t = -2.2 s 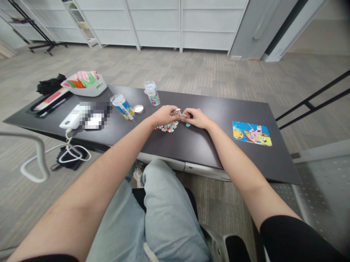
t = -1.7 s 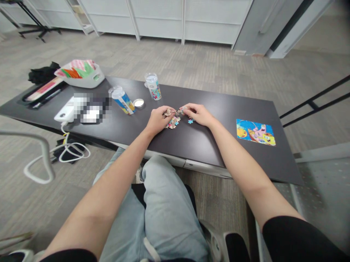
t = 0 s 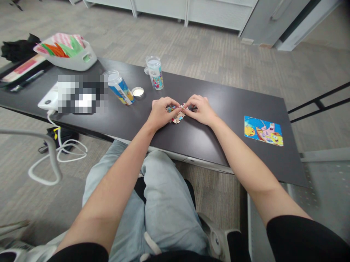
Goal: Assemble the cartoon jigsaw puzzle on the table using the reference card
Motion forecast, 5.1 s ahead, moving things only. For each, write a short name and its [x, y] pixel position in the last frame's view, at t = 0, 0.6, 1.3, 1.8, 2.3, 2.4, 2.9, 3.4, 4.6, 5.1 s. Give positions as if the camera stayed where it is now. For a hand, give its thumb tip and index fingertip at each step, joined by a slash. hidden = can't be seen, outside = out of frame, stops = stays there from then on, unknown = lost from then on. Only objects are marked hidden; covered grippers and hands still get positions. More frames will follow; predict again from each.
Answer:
pile of small jigsaw pieces: [177, 114] [174, 113] [179, 112] [181, 113] [182, 114] [182, 114] [181, 114] [179, 116] [169, 117] [179, 118]
left hand: [183, 109]/[178, 110] [151, 86]/[160, 92] [186, 120]/[180, 102] [182, 116]/[183, 110] [184, 116]/[184, 109] [186, 117]/[183, 108] [184, 117]/[181, 113] [179, 112]/[181, 111] [169, 96]/[167, 98] [174, 105]/[172, 96]
right hand: [182, 111]/[183, 111] [193, 117]/[195, 107] [186, 109]/[184, 106] [188, 111]/[189, 110] [186, 111]/[186, 109] [186, 111]/[186, 107] [186, 117]/[186, 112] [181, 115]/[183, 114] [179, 116]/[181, 115] [173, 127]/[171, 109]

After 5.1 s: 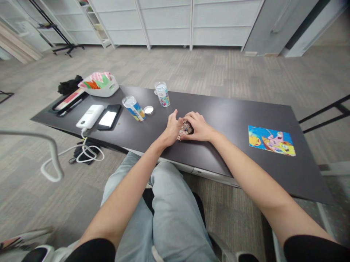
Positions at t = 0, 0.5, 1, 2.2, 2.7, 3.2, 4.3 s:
clear puzzle tube with teal cartoon label: [162, 95] [162, 95] [161, 99] [175, 115] [175, 115] [174, 114] [172, 115]
pile of small jigsaw pieces: [184, 130] [176, 133] [176, 133] [186, 134] stops
left hand: [179, 119]/[177, 111] [173, 103]/[157, 91] [168, 105]/[158, 96] [173, 123]/[173, 106] stops
right hand: [179, 138]/[177, 123] [170, 141]/[170, 124] [173, 137]/[177, 131] unknown

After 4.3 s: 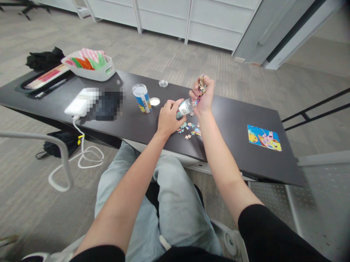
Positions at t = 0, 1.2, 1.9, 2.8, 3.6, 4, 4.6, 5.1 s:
clear puzzle tube with teal cartoon label: [184, 108] [186, 107] [180, 104] [171, 103] [176, 102] stops
pile of small jigsaw pieces: [190, 130] [190, 130] [190, 130] [190, 130] [198, 126] [199, 129] stops
left hand: [182, 116]/[182, 100] [182, 116]/[182, 101] [181, 111]/[176, 97] [177, 115]/[158, 104] [206, 129]/[201, 119] [205, 129]/[199, 125] [203, 130]/[200, 130] [204, 129]/[200, 132]
right hand: [216, 74]/[197, 82] [221, 73]/[200, 82] [210, 76]/[196, 82] [196, 115]/[187, 107] [227, 93]/[206, 100] [220, 90]/[205, 102] [221, 91]/[205, 104] [221, 92]/[204, 107]

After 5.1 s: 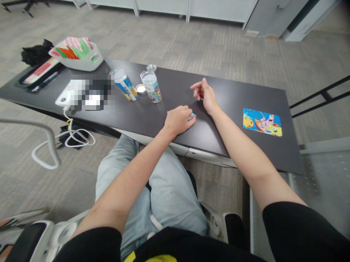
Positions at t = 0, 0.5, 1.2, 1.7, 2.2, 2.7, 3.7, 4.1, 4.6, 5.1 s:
pile of small jigsaw pieces: [190, 117] [191, 117] [179, 120] stops
left hand: [193, 116]/[190, 120] [194, 116]/[190, 122] [172, 68]/[165, 94] [115, 6]/[128, 49] outside/[131, 42] [128, 19]/[135, 49] [126, 16]/[134, 49] [125, 14]/[133, 49] [124, 9]/[135, 50] [154, 53]/[146, 55]
right hand: [205, 71]/[192, 91] [197, 71]/[192, 92] [199, 71]/[191, 93] [204, 71]/[190, 93] [206, 71]/[190, 93] stops

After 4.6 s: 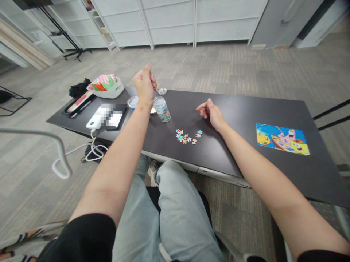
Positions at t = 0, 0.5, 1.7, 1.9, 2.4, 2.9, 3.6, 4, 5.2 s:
clear puzzle tube with teal cartoon label: [162, 110] [162, 110] [188, 107] [192, 107] stops
left hand: [141, 55]/[149, 81] [163, 84]/[158, 84] [175, 116]/[170, 108] [172, 119]/[170, 113] [165, 116]/[166, 115] [170, 112]/[170, 110] [175, 102]/[170, 98] [174, 120]/[177, 117] [184, 97]/[182, 92]

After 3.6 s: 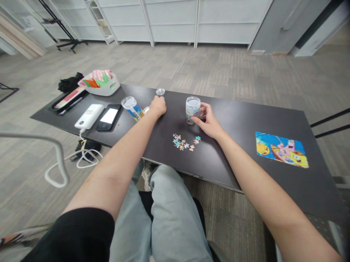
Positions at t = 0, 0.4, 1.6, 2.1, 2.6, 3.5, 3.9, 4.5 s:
left hand: [174, 104]/[169, 99] [171, 124]/[175, 120] [184, 101]/[181, 96] [189, 99]/[188, 90] [184, 97]/[178, 96] [178, 141]/[178, 137] [177, 139]/[175, 133] [175, 139]/[176, 135]
right hand: [189, 119]/[196, 105] [189, 119]/[196, 104] [192, 117]/[195, 103] [197, 113]/[195, 103] unknown

